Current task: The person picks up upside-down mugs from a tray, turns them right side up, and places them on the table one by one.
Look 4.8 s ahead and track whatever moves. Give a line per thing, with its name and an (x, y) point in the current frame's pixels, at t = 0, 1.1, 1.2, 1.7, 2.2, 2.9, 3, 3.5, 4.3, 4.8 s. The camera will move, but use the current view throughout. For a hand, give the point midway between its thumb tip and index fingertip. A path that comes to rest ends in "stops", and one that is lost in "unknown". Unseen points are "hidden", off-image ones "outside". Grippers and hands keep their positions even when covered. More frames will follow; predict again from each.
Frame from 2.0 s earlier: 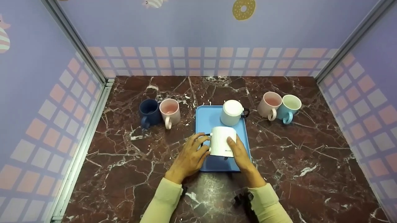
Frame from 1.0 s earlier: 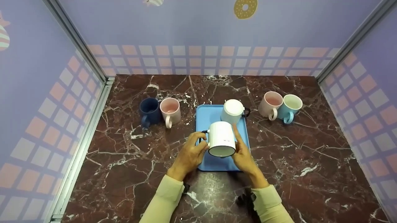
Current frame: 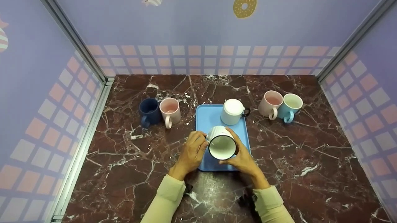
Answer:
white ribbed mug with black rim and handle: (221, 143) (219, 146) (219, 146) (218, 147) (218, 147) (217, 147) (217, 147) (216, 147) (214, 147) (212, 145)
left hand: (205, 142) (202, 143) (201, 143) (200, 142) (199, 142) (199, 142) (199, 142) (198, 142) (197, 145) (194, 144)
right hand: (221, 143) (218, 147) (218, 147) (217, 148) (218, 149) (218, 148) (218, 149) (228, 148) (246, 149) (248, 150)

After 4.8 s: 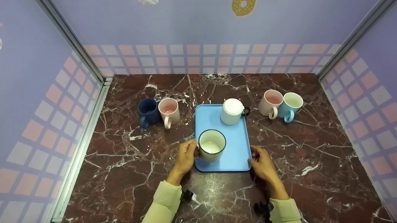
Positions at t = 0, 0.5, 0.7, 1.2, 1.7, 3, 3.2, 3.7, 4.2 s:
white ribbed mug with black rim and handle: (212, 146) (213, 146) (211, 145) (207, 143) (193, 141) (154, 136) (154, 135) (154, 131) (153, 127)
left hand: (194, 145) (195, 145) (194, 144) (191, 144) (179, 146) (147, 146) (147, 145) (146, 139) (147, 136)

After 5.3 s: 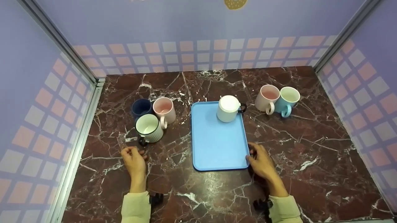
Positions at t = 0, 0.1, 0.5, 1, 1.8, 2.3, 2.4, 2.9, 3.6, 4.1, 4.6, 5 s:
white ribbed mug with black rim and handle: (228, 108) (228, 108) (228, 108) (228, 108) (228, 108) (228, 108) (228, 108) (228, 108) (228, 112) (227, 116) (223, 121) (220, 129)
left hand: (133, 144) (136, 146) (148, 147) (164, 145) (204, 131) (215, 118) (216, 115) (220, 110) (223, 111) (224, 112) (221, 118) (219, 125)
right hand: (245, 146) (245, 146) (245, 147) (246, 146) (245, 133) (247, 119) (246, 116) (242, 110) (240, 113) (240, 115) (237, 118) (236, 125)

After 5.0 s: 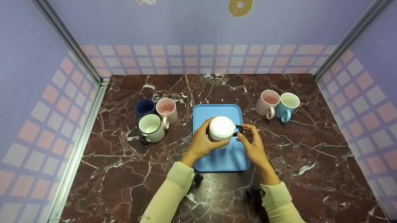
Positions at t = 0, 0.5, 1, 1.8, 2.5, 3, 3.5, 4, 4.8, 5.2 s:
white ribbed mug with black rim and handle: (221, 131) (218, 140) (219, 143) (221, 147) stops
left hand: (221, 127) (218, 137) (220, 142) (220, 141) (218, 142) (220, 149) (220, 148) (220, 147) (217, 143) (217, 142)
right hand: (237, 127) (234, 135) (234, 140) (233, 141) (234, 140) (236, 140) (236, 141) (236, 146) (235, 157) (236, 157)

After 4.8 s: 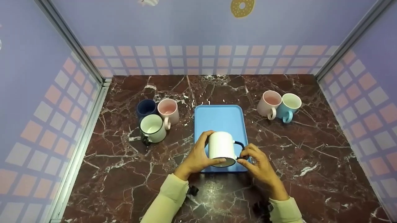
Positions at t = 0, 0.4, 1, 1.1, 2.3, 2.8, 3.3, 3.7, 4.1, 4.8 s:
white ribbed mug with black rim and handle: (222, 149) (222, 150) (223, 153) (223, 153) (222, 152) (223, 150) (223, 151) (222, 152) (222, 152) (236, 148)
left hand: (218, 143) (219, 142) (222, 143) (223, 149) (224, 151) (225, 149) (225, 151) (225, 150) (224, 151) (197, 149)
right hand: (237, 158) (238, 157) (237, 155) (238, 154) (235, 150) (236, 148) (236, 150) (236, 150) (236, 151) (249, 150)

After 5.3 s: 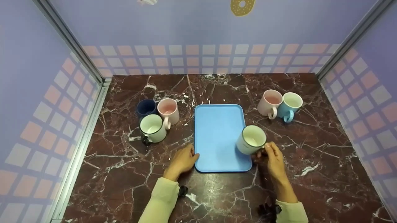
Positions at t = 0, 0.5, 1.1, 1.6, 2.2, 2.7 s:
white ribbed mug with black rim and handle: (251, 140) (269, 133) (279, 129) (282, 125) stops
right hand: (262, 145) (275, 141) (284, 136) (285, 132) (287, 131) (292, 134)

